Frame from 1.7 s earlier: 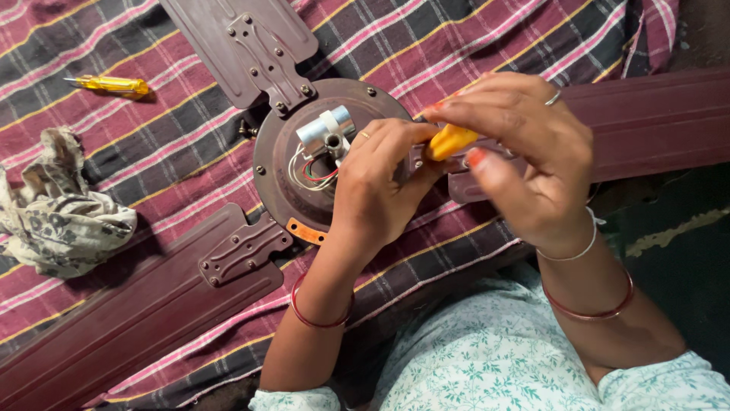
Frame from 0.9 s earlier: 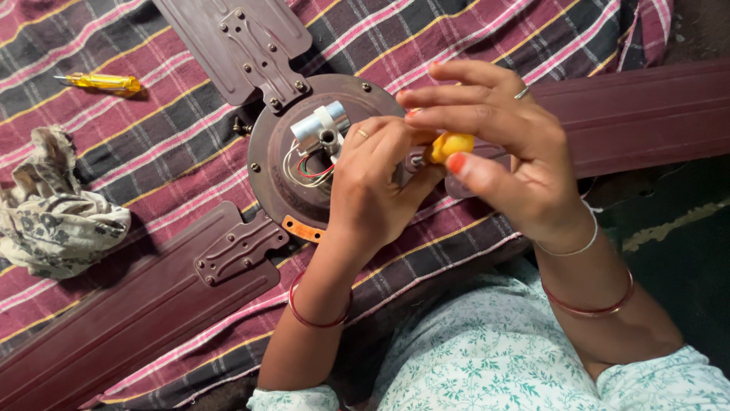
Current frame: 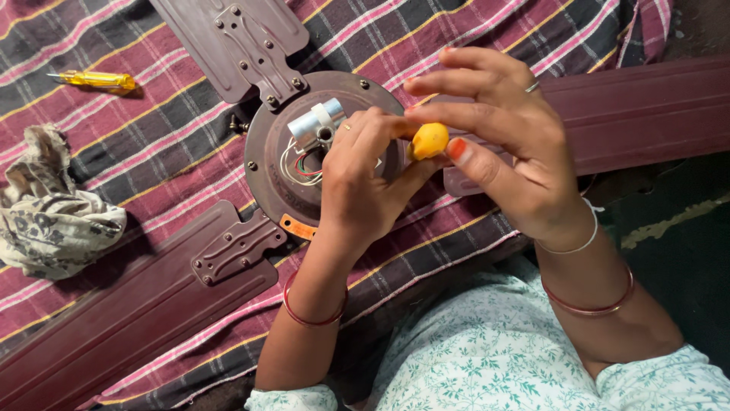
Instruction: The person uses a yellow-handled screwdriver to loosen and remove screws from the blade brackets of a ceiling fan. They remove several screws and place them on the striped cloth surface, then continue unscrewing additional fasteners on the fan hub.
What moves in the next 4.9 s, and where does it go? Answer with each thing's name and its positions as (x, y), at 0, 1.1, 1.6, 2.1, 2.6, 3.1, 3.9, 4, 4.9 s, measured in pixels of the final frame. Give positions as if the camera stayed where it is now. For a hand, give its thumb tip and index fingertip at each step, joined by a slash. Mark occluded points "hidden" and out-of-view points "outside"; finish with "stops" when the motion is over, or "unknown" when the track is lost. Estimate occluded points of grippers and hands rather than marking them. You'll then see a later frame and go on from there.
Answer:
large yellow-handled screwdriver: (429, 142) (448, 134) (427, 133) (446, 124) (387, 108) (335, 91) (335, 89) stops
left hand: (441, 160)/(412, 130) (445, 161)/(442, 120) (441, 150)/(412, 121) (441, 154)/(430, 115) (405, 132)/(382, 101) (360, 109)/(329, 88) (362, 108)/(330, 89) stops
right hand: (448, 152)/(423, 114) (464, 138)/(454, 105) (440, 140)/(450, 112) (428, 135)/(441, 95) (437, 139)/(438, 120) (416, 169)/(426, 159) (424, 169)/(413, 152) (415, 174)/(421, 148) (417, 172)/(412, 154)

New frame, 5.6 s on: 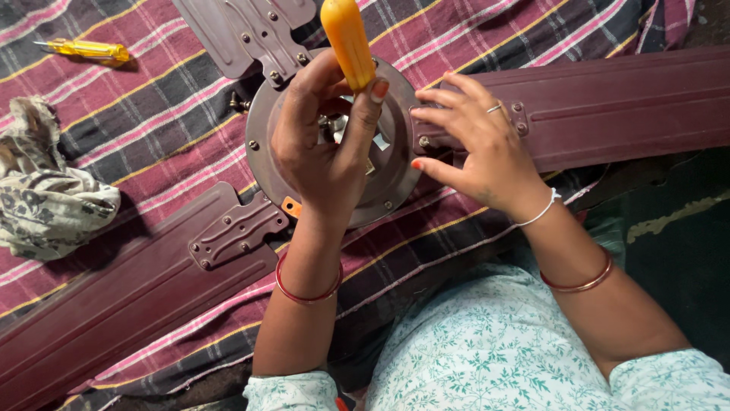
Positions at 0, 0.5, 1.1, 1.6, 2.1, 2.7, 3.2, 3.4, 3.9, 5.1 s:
large yellow-handled screwdriver: (354, 60) (356, 61) (349, 59) (416, 90) (437, 84) (442, 81) (459, 66) (475, 55) (471, 63) (464, 49)
left hand: (379, 83)/(345, 58) (380, 83)/(346, 58) (375, 85)/(325, 44) (423, 103)/(385, 50) (421, 102)/(418, 50) (426, 100)/(426, 49) (447, 91)/(454, 31) (445, 95)/(460, 30) (459, 84)/(471, 23) (454, 90)/(445, 47)
right hand: (420, 166)/(419, 124) (439, 127)/(442, 112) (482, 92)/(488, 60) (489, 100)/(486, 72) (486, 100)/(481, 75) (482, 101)/(478, 80) (498, 74)/(498, 40) (466, 71)/(477, 8) (493, 39)/outside outside

